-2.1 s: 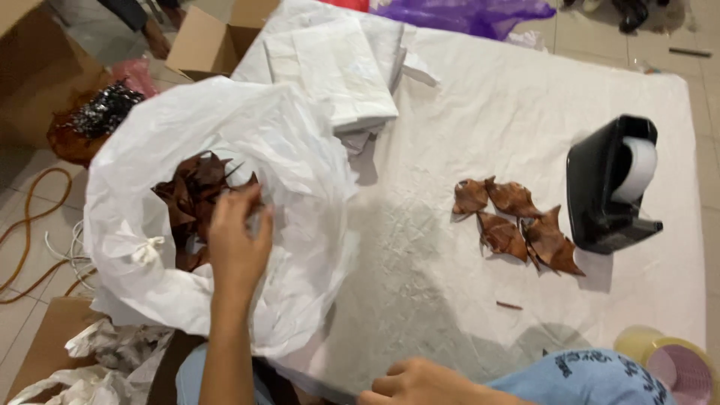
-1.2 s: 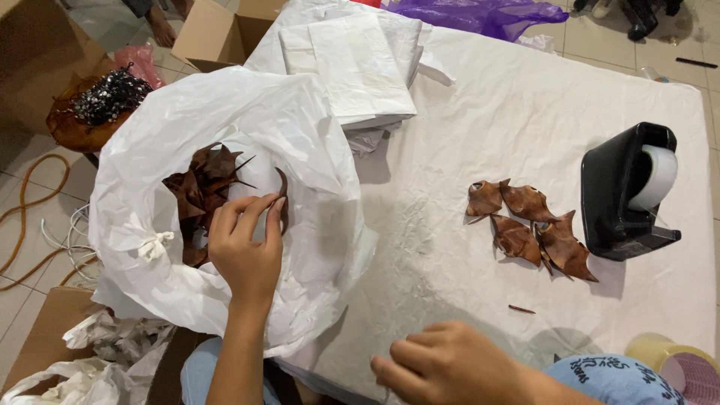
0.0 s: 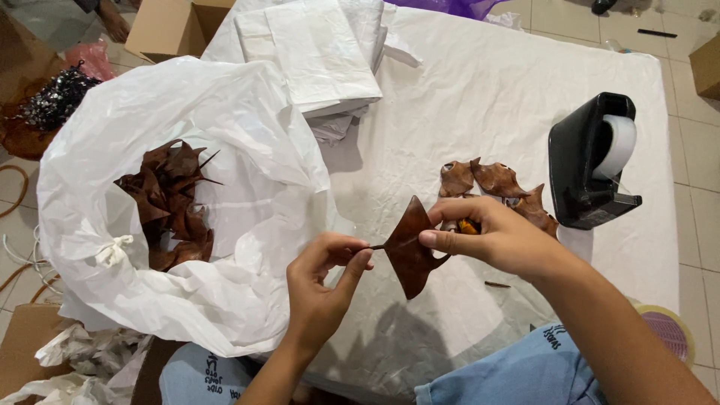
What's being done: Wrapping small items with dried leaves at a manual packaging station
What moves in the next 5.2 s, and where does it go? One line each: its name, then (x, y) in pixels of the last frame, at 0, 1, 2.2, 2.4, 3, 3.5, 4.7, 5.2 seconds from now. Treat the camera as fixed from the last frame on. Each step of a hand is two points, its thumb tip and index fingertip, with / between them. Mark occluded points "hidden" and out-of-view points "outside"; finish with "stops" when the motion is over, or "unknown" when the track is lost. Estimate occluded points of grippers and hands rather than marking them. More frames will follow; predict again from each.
brown ray-shaped leaf piece: (412, 246) (413, 251) (411, 248) (412, 249) (405, 234) (409, 238) (424, 222) (445, 204)
small red, green and white cloth: (466, 226) (448, 237) (443, 242) (447, 242) (446, 227) (448, 229) (456, 217) (484, 196)
thin brown stem: (376, 247) (385, 257) (387, 261) (391, 263) (384, 255) (394, 260) (393, 260) (390, 255)
left hand: (368, 252)/(366, 249) (378, 261)/(382, 264) (383, 262)/(386, 263) (388, 264)/(392, 269) (381, 257)/(385, 255) (390, 262)/(394, 264) (377, 267)/(381, 274) (385, 260)/(384, 259)
right hand: (420, 238)/(415, 248) (415, 240)/(440, 251) (412, 254)/(414, 248) (414, 258)/(414, 250) (427, 201)/(423, 217) (413, 243)/(411, 228) (435, 216)/(440, 211) (446, 214)/(450, 202)

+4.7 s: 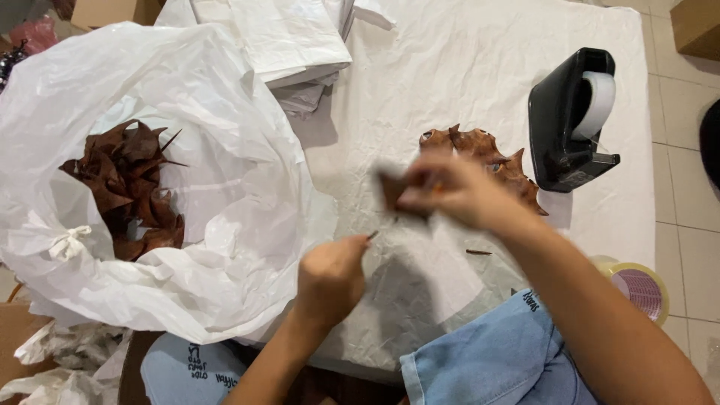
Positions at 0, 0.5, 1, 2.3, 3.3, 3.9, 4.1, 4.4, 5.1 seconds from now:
brown ray-shaped leaf piece: (402, 194) (421, 174) (396, 220) (359, 244) (349, 234) (354, 242) (344, 232) (332, 222) (355, 233)
small red, green and white cloth: (434, 187) (461, 163) (427, 198) (382, 229) (387, 208) (402, 216) (384, 217) (360, 224) (387, 224)
left hand: (356, 243)/(360, 250) (364, 236)/(363, 235) (372, 240)/(378, 218) (366, 245)/(370, 223) (352, 240)/(351, 216) (362, 249)/(362, 223) (354, 240)/(356, 215) (334, 232)/(329, 214) (352, 246)/(351, 224)
right hand: (413, 187)/(418, 182) (424, 184)/(428, 171) (402, 223)/(396, 195) (390, 236)/(381, 228) (344, 264)/(369, 200) (350, 263)/(374, 200) (339, 284)/(361, 220) (343, 276)/(342, 232) (388, 217)/(382, 229)

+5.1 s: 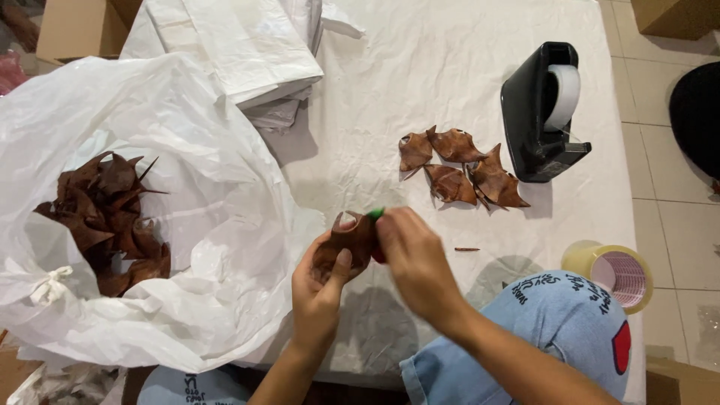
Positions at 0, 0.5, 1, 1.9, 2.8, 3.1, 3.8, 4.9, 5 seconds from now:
brown ray-shaped leaf piece: (348, 240) (335, 230) (338, 233) (337, 233) (349, 241) (341, 234) (348, 241) (343, 238) (349, 241)
small red, green and white cloth: (378, 228) (396, 223) (359, 246) (362, 246) (374, 233) (362, 245) (373, 233) (365, 243) (372, 235)
left hand: (345, 253)/(343, 232) (328, 238)/(326, 219) (339, 244)/(336, 220) (338, 244)/(334, 223) (350, 251)/(350, 229) (342, 247)/(339, 226) (351, 250)/(349, 228) stops
right hand: (378, 222)/(373, 234) (402, 205)/(398, 197) (361, 250)/(354, 237) (375, 249)/(357, 236) (386, 234)/(369, 219) (378, 246)/(357, 233) (388, 235)/(369, 220) (378, 241)/(359, 229) (386, 236)/(365, 221)

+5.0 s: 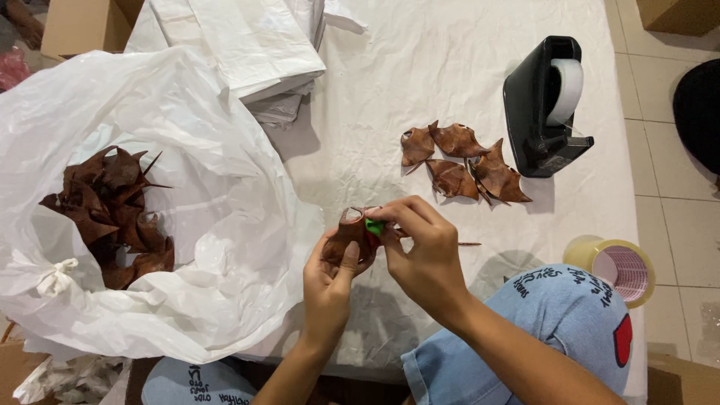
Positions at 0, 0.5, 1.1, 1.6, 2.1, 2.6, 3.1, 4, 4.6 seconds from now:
brown ray-shaped leaf piece: (351, 236) (348, 236) (338, 226) (345, 229) (350, 230) (344, 230) stops
small red, green and white cloth: (374, 230) (372, 230) (359, 249) (374, 227) (379, 224) (370, 228) (398, 202) (362, 246) (362, 245)
left hand: (353, 244)/(352, 225) (351, 244)/(350, 224) (333, 234)/(333, 215) (345, 239)/(342, 218) (349, 242)/(346, 220) (343, 240)/(342, 218) (331, 234)/(328, 215) (339, 238)/(337, 217) (337, 238)/(335, 217)
right hand: (388, 231)/(367, 216) (386, 228)/(365, 215) (365, 249)/(348, 239) (389, 224)/(371, 211) (392, 227)/(374, 213) (382, 231)/(365, 217) (404, 208)/(390, 194) (373, 244)/(354, 236) (375, 245)/(355, 233)

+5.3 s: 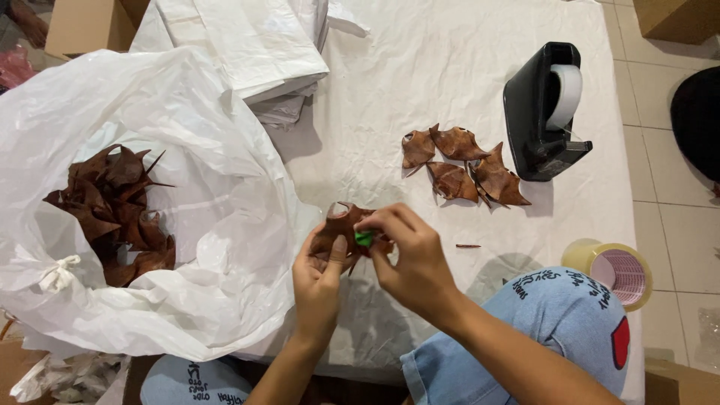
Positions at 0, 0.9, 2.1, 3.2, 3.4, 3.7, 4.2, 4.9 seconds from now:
brown ray-shaped leaf piece: (342, 230) (360, 237) (355, 237) (354, 237) (354, 236) (350, 235) (343, 232) (341, 231)
small red, green and white cloth: (364, 239) (379, 223) (373, 227) (373, 228) (373, 227) (370, 230) (365, 238) (366, 236)
left hand: (342, 238)/(342, 218) (357, 245)/(355, 226) (355, 242)/(356, 223) (354, 242)/(354, 223) (354, 242)/(355, 222) (352, 240)/(350, 222) (347, 238)/(349, 220) (343, 237)/(341, 217)
right hand: (378, 239)/(358, 226) (388, 228)/(372, 213) (385, 229)/(369, 213) (389, 230)/(369, 215) (388, 230)/(370, 216) (385, 235)/(363, 221) stops

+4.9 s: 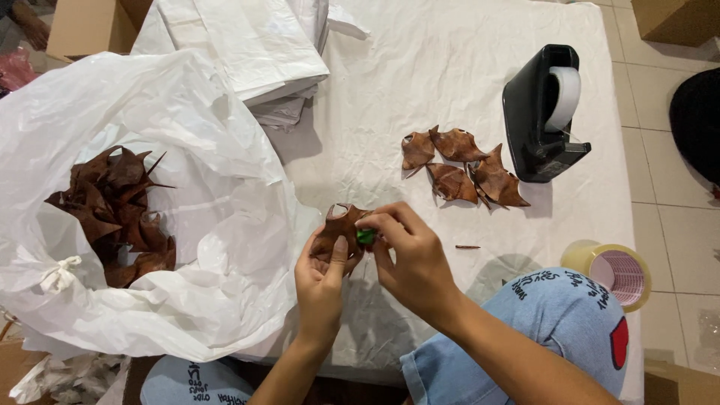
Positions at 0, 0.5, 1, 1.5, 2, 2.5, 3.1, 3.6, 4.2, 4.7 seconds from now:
brown ray-shaped leaf piece: (341, 233) (346, 235) (350, 247) (368, 243) (357, 233) (370, 235) (369, 234) (358, 233) stops
small red, green and white cloth: (366, 237) (396, 213) (374, 248) (387, 222) (365, 230) (375, 213) (373, 209) (361, 225) (360, 221) (361, 217)
left hand: (343, 239)/(341, 219) (337, 233)/(337, 222) (350, 236)/(356, 221) (377, 256)/(358, 222) (354, 240)/(358, 223) (363, 243)/(368, 218) (363, 242)/(370, 220) (355, 242)/(361, 218) stops
right hand: (379, 235)/(360, 224) (397, 212)/(384, 201) (368, 246)/(356, 235) (382, 228)/(375, 215) (375, 227)/(361, 215) (398, 210)/(376, 195) (390, 209)/(376, 197) (377, 228)/(357, 212) (374, 228)/(368, 218) (376, 223)/(363, 215)

